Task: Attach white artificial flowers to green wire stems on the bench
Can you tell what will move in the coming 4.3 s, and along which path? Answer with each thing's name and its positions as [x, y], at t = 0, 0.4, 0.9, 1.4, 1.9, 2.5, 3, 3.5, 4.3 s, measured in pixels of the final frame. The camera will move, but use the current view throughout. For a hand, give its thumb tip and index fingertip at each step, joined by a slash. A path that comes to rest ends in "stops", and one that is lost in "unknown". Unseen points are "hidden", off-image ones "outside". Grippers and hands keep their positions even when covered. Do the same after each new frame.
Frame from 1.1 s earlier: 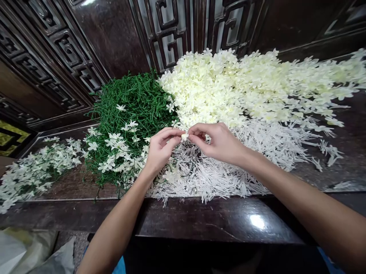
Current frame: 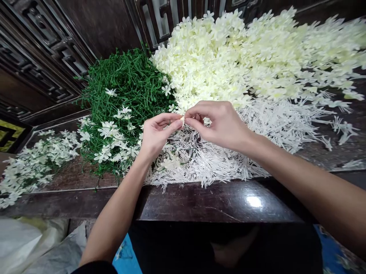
white artificial flower: [183, 119] [181, 120] [182, 119] [184, 121] [180, 116] [192, 111] [189, 112] [187, 116] [187, 118]
green wire stem: hidden hidden hidden hidden hidden [175, 118] [181, 116] [182, 120] [183, 121]
left hand: [186, 122]/[182, 119] [184, 120]/[181, 118] [184, 123]/[182, 119] [187, 125]/[184, 121] [185, 123]/[177, 118] [179, 115]/[172, 114] [185, 120]/[182, 123] [185, 121]/[184, 126] [188, 124]/[185, 126]
right hand: [187, 121]/[182, 126] [184, 121]/[183, 128] [185, 122]/[182, 125] [187, 123]/[180, 129] [179, 124]/[177, 115] [187, 120]/[191, 122] [186, 118]/[189, 120] [186, 124]/[188, 124] [180, 124]/[185, 128]

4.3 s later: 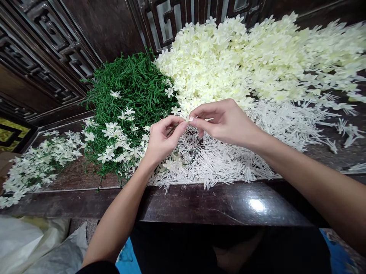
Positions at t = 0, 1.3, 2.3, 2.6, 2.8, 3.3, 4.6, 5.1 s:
white artificial flower: [190, 119] [191, 121] [167, 100] [158, 96] [163, 97] [145, 99] [156, 114] [160, 116]
green wire stem: [186, 123] [186, 125] [167, 110] [166, 117] [170, 123] [159, 121] hidden hidden
left hand: [191, 125]/[188, 128] [184, 127]/[188, 129] [169, 110]/[169, 111] [166, 110]/[164, 106] [171, 112]/[163, 103] [181, 120]/[177, 118] [187, 126]/[185, 121] [183, 123]/[183, 122]
right hand: [183, 125]/[188, 129] [190, 127]/[189, 131] [198, 101]/[197, 100] [186, 129]/[178, 112] [187, 126]/[182, 125] [202, 109]/[194, 106] [201, 136]/[198, 139] [194, 123]/[194, 125]

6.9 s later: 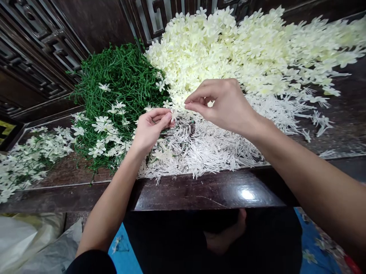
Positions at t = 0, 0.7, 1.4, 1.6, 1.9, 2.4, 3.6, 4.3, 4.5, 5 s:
green wire stem: hidden hidden hidden hidden hidden hidden [155, 127] [175, 119] [175, 114] [176, 117]
white artificial flower: [174, 116] [177, 116] [175, 115] [175, 116] [175, 116] [176, 114] [167, 143] [181, 116] [183, 109] [181, 113]
left hand: [175, 115]/[172, 113] [178, 117]/[175, 115] [178, 119]/[175, 116] [178, 118]/[173, 114] [179, 120]/[175, 113] [179, 122]/[171, 113] [149, 102]/[150, 96] [183, 129]/[177, 116] [179, 119]/[176, 116] [176, 117]/[177, 119]
right hand: [183, 107]/[181, 110] [180, 115]/[176, 116] [180, 118]/[174, 114] [179, 117]/[176, 114] [180, 117]/[180, 115] [171, 130]/[171, 110] [163, 150]/[168, 147] [173, 121]/[181, 122] [176, 113]/[183, 114] [178, 116]/[181, 118]

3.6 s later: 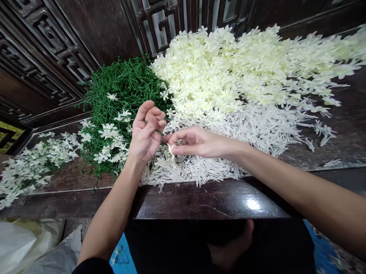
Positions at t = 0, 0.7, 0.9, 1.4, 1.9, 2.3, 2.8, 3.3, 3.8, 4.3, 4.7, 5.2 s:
white artificial flower: hidden [154, 116] [149, 116] [153, 116] [155, 118] [157, 119] [158, 119] [158, 119] [139, 115] hidden hidden hidden
green wire stem: [161, 135] [180, 127] [179, 122] [181, 125] [180, 125] [179, 126] [180, 127] [179, 128] [150, 126] hidden hidden hidden
white artificial flower: [172, 150] [185, 124] [188, 118] [186, 121] [184, 123] [184, 125] [184, 127] [181, 124] hidden hidden hidden hidden
left hand: [156, 112]/[156, 105] [187, 136]/[182, 124] [183, 127]/[180, 124] [180, 125]/[181, 126] [179, 127]/[180, 131] [179, 126]/[181, 130] [179, 127]/[182, 131] [178, 128]/[181, 130] [164, 118]/[172, 118] [47, 131]/[39, 130] [161, 124]/[167, 120] [167, 122]/[173, 117]
right hand: [168, 157]/[173, 155] [178, 129]/[186, 130] [181, 122]/[187, 122] [183, 124]/[185, 126] [184, 126]/[181, 128] [184, 127]/[183, 131] [186, 127]/[182, 133] [188, 127]/[181, 131] [191, 109]/[190, 111] [194, 115]/[192, 117] [198, 122]/[196, 128] [198, 122]/[195, 130]

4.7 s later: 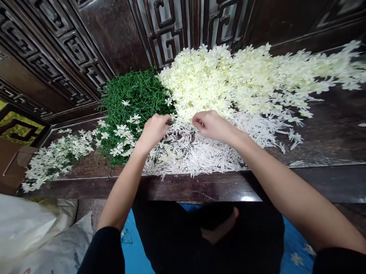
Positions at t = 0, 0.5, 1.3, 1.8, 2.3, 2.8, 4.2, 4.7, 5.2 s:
green wire stem: hidden hidden [188, 113] [181, 127] [179, 132] [181, 126] hidden hidden hidden
left hand: [165, 126]/[170, 123] [169, 124]/[176, 120] [177, 121]/[177, 116] [182, 122]/[183, 119] [168, 116]/[164, 111] [185, 126]/[183, 121] [177, 119]/[177, 119] [180, 121]/[179, 119] [181, 120]/[184, 123]
right hand: [196, 125]/[194, 130] [195, 125]/[193, 132] [184, 121]/[181, 119] [183, 129]/[178, 135] [179, 140]/[182, 140] [183, 130]/[185, 123] [187, 136]/[185, 140] [189, 127]/[187, 131] [190, 128]/[188, 132]

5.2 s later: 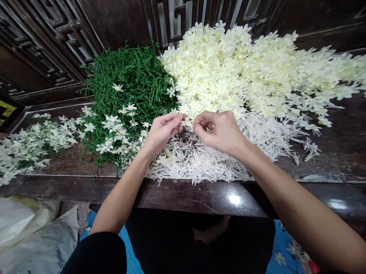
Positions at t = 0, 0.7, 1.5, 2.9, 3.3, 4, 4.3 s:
left hand: [187, 116]/[189, 120] [189, 126]/[189, 126] [192, 127]/[188, 123] [191, 126]/[191, 122] [191, 127]/[192, 122] [189, 126]/[187, 121] [192, 128]/[190, 124]

